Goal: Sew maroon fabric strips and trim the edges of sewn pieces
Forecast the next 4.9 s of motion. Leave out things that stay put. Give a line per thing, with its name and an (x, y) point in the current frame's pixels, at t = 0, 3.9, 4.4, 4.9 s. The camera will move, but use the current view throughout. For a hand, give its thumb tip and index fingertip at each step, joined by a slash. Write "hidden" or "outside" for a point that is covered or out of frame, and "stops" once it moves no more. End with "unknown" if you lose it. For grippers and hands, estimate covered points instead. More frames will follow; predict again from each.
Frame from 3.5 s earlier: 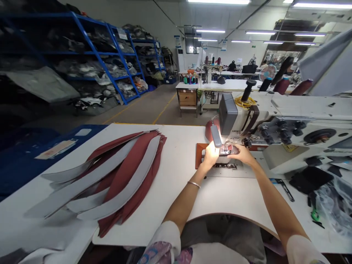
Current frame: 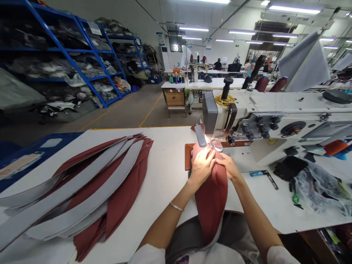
maroon and grey fabric strip: (211, 191) (218, 173) (218, 167) (217, 160)
left hand: (214, 160)/(215, 152) (220, 165)/(217, 161) (219, 163)/(217, 159) (215, 159)/(216, 158)

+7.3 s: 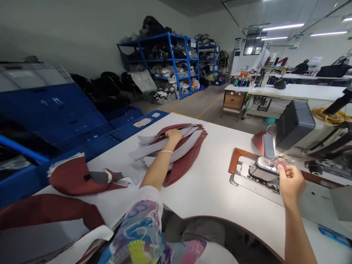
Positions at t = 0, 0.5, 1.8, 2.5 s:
maroon and grey fabric strip: (168, 137) (231, 176) (251, 202) (251, 199)
right hand: (280, 165)/(283, 170) (244, 172)/(248, 167) (274, 172)/(270, 169) (271, 179)/(271, 167)

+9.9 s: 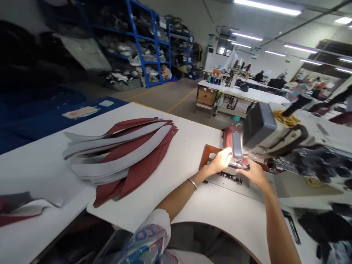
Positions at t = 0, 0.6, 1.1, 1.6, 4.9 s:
left hand: (231, 154)/(235, 155) (231, 150)/(228, 144) unknown
right hand: (237, 169)/(241, 163) (239, 168)/(242, 166) (239, 168)/(241, 162) (245, 174)/(244, 167) (248, 172)/(252, 174)

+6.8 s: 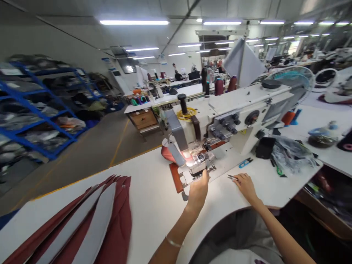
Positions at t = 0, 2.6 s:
left hand: (211, 184)/(209, 182) (222, 197)/(229, 202)
right hand: (235, 178)/(235, 178) (262, 214)/(253, 206)

